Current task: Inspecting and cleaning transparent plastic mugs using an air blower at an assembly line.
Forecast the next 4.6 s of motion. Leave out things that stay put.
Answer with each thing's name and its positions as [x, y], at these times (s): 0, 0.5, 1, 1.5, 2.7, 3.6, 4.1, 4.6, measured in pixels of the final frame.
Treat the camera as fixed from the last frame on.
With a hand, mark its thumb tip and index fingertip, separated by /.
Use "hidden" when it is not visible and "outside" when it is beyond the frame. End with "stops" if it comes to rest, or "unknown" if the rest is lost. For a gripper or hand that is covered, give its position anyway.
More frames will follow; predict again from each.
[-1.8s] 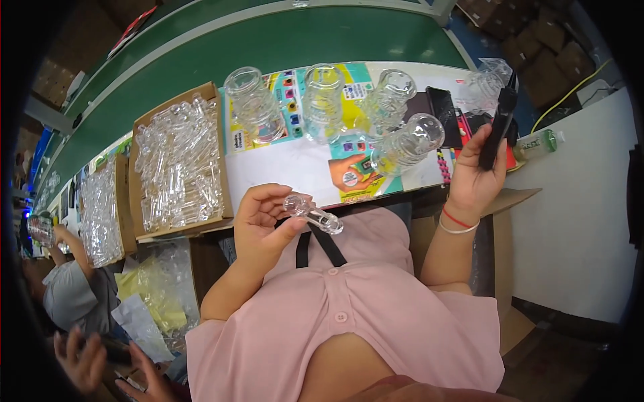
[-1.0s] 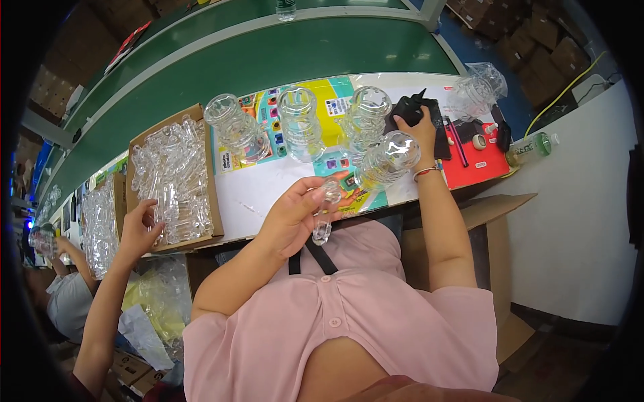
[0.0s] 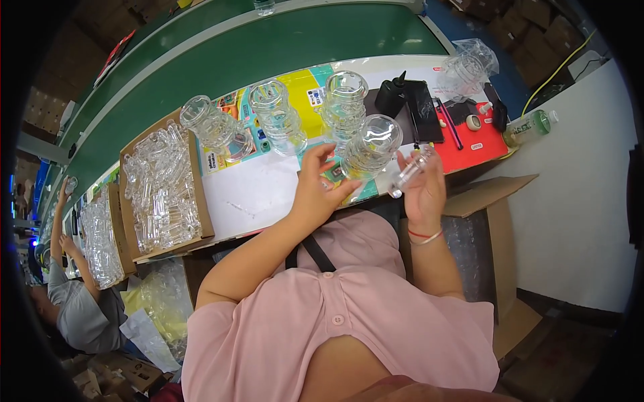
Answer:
clear plastic mug body: [369, 149] [285, 200] [277, 210] [257, 196] [252, 194] [353, 329] [252, 197] [266, 239]
clear plastic handle piece: [411, 172] [383, 206] [351, 219] [368, 201] [334, 220] [327, 224] [324, 226] hidden
left hand: [357, 185]/[337, 153] [320, 251]/[314, 178] [300, 276]/[278, 196] [291, 253]/[262, 183] [286, 268]/[254, 193] [316, 311]/[322, 271] [282, 260]/[262, 193] [288, 255]/[264, 208]
right hand: [438, 163]/[427, 147] [413, 185]/[385, 165] [354, 227]/[350, 191] [373, 204]/[369, 173] [338, 229]/[330, 188] [387, 301]/[321, 296] [339, 145]/[282, 145] [298, 220]/[285, 206]

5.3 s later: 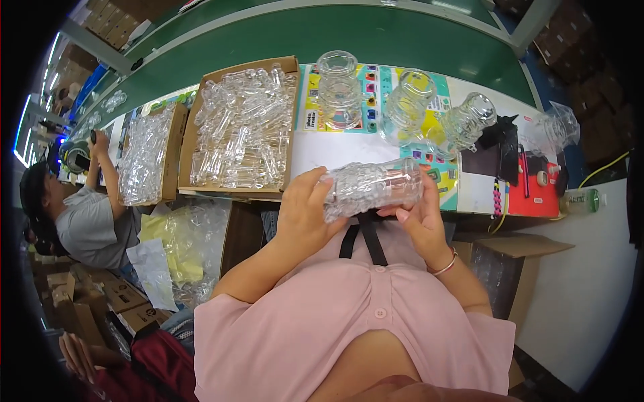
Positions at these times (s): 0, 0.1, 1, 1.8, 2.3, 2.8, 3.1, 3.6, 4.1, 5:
black squeeze bottle with nozzle: [495, 134] [495, 134] [495, 134] [495, 134] [495, 134] [495, 134] [495, 134] [495, 134] [529, 148] [479, 195]
clear plastic mug body: [372, 188] [365, 184] [341, 173] [341, 162] stops
clear plastic handle piece: hidden hidden hidden hidden hidden hidden [120, 217] [256, 217] [378, 199] [391, 195]
left hand: [345, 218]/[331, 181] [338, 215]/[334, 180] [306, 211]/[317, 190] [144, 206]/[138, 206] [133, 193]/[127, 187] [138, 192]/[133, 192] [116, 217]/[116, 220] [243, 236]/[235, 220] [364, 215]/[353, 183] [379, 224]/[361, 195]
right hand: [399, 213]/[414, 171] [400, 206]/[410, 165] [397, 202]/[404, 174] [400, 202]/[399, 182] [400, 201]/[396, 185] [402, 204]/[398, 191] [401, 202]/[398, 193] [495, 143]/[519, 140] [522, 146]/[527, 139] [526, 181]/[502, 151]

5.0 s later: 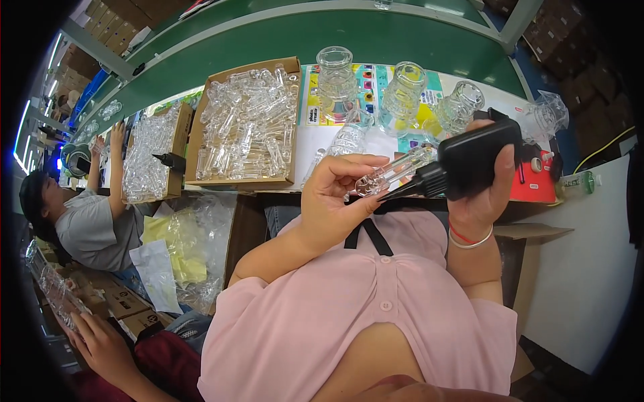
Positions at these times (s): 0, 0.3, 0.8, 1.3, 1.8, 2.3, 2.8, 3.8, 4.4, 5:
black squeeze bottle with nozzle: [473, 159] [476, 177] [475, 197] [473, 194] [473, 213] [468, 253] [459, 263] [506, 148] [492, 140] [488, 144]
clear plastic handle piece: [394, 171] [393, 173] [390, 167] [391, 167] [373, 179] [381, 214] [380, 214] [377, 194] [361, 190] [389, 207]
left hand: [385, 199]/[367, 171] [383, 204]/[364, 175] [381, 205]/[359, 181] [382, 208]/[361, 184] [373, 202]/[366, 180] [377, 220]/[369, 171] [375, 222]/[363, 175] [370, 201]/[358, 165] [360, 172]/[362, 164] [386, 192]/[385, 192]
right hand: [515, 149]/[491, 126] [512, 176]/[493, 143] [500, 209]/[491, 162] [499, 198]/[486, 157] [477, 234]/[494, 182] [459, 299]/[495, 249] [443, 306]/[483, 267] [514, 165]/[509, 150] [483, 136]/[492, 133] [410, 205]/[408, 180]

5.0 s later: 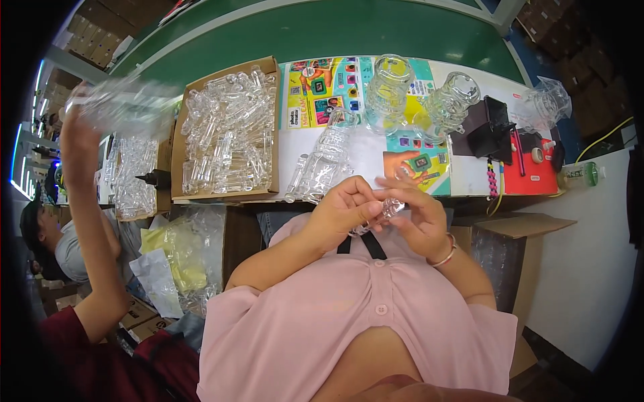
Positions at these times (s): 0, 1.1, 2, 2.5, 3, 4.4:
clear plastic mug body: [327, 164] [321, 189] [402, 282] [388, 336] [328, 185] [273, 25]
clear plastic handle piece: [297, 177] [284, 217] [343, 269] [319, 244] [295, 219] hidden
clear plastic handle piece: [376, 216] [390, 208] hidden hidden [395, 196] hidden
left hand: [373, 201]/[372, 198] [325, 243]/[302, 169] [366, 286]/[378, 238] [381, 322]/[411, 286] [322, 232]/[331, 167] [278, 35]/[263, 29]
right hand: [398, 214]/[396, 187] [410, 196]/[396, 170] [462, 237]/[393, 201] [452, 305]/[398, 289] [412, 196]/[388, 162] [369, 190]/[364, 181]

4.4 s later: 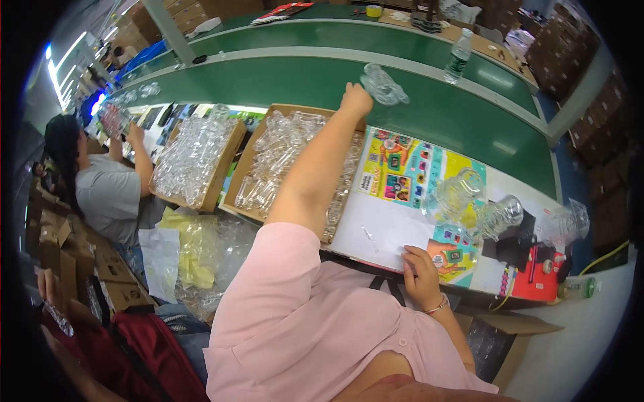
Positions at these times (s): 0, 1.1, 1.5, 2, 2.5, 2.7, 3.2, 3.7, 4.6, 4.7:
black squeeze bottle with nozzle: [512, 250] [512, 250] [512, 250] [531, 268] [521, 283] [538, 266] [492, 317] [481, 334] [488, 330] [483, 338]
clear plastic handle piece: hidden [159, 180] [257, 182] [421, 247] [433, 266] [434, 269] [435, 273] [437, 276] [425, 281] [423, 281]
left hand: [370, 95]/[358, 82] [166, 177]/[164, 175] [231, 187]/[236, 168] [402, 259]/[407, 235] [410, 280]/[416, 254] [412, 286]/[416, 262] [411, 295]/[412, 274] [410, 297]/[413, 279] [406, 296]/[421, 283] [407, 295]/[422, 282]
right hand: [407, 266]/[406, 257] [404, 270]/[404, 263] [509, 272]/[534, 271] [518, 262]/[524, 253] [531, 301]/[541, 263] [555, 277]/[547, 246] [505, 336]/[511, 288] [477, 355]/[502, 312] [488, 351]/[506, 304] [480, 361]/[503, 317]

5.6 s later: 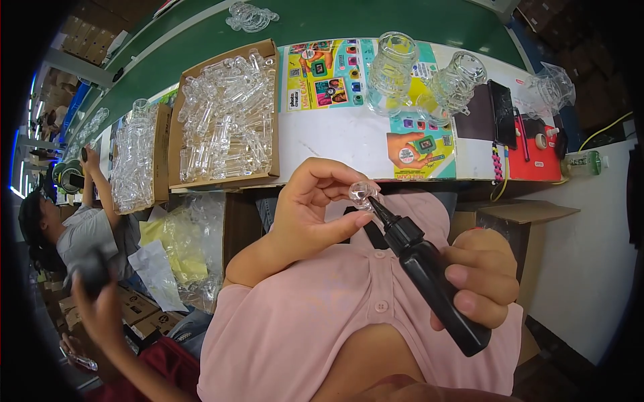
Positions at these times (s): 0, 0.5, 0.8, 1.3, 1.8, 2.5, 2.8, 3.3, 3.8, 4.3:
black squeeze bottle with nozzle: [441, 289] [455, 278] [484, 234] [526, 130] [489, 117] stops
clear plastic mug body: [391, 71] [391, 71] [391, 71] [391, 71] [391, 71] [391, 71] [391, 80] [393, 136] [397, 143] [418, 261]
clear plastic handle piece: [364, 195] [368, 192] [371, 190] [383, 188] [392, 168] [446, 164] [432, 164] [419, 186] [418, 190] [416, 177]
left hand: [366, 222]/[352, 178] [364, 210]/[350, 180] [369, 210]/[354, 181] [372, 188]/[368, 150] [389, 155]/[390, 145] [382, 109]/[356, 71] [387, 116]/[369, 68] [387, 216]/[343, 123] [390, 220]/[346, 141] [369, 266]/[398, 216]
right hand: [435, 293]/[457, 297] [437, 320]/[479, 275] [484, 285]/[507, 206] [531, 145]/[524, 123] [482, 114]/[497, 108] [467, 156]/[460, 131] [454, 151]/[445, 131] [432, 186]/[435, 150] [422, 193]/[435, 161] [466, 253]/[406, 196]

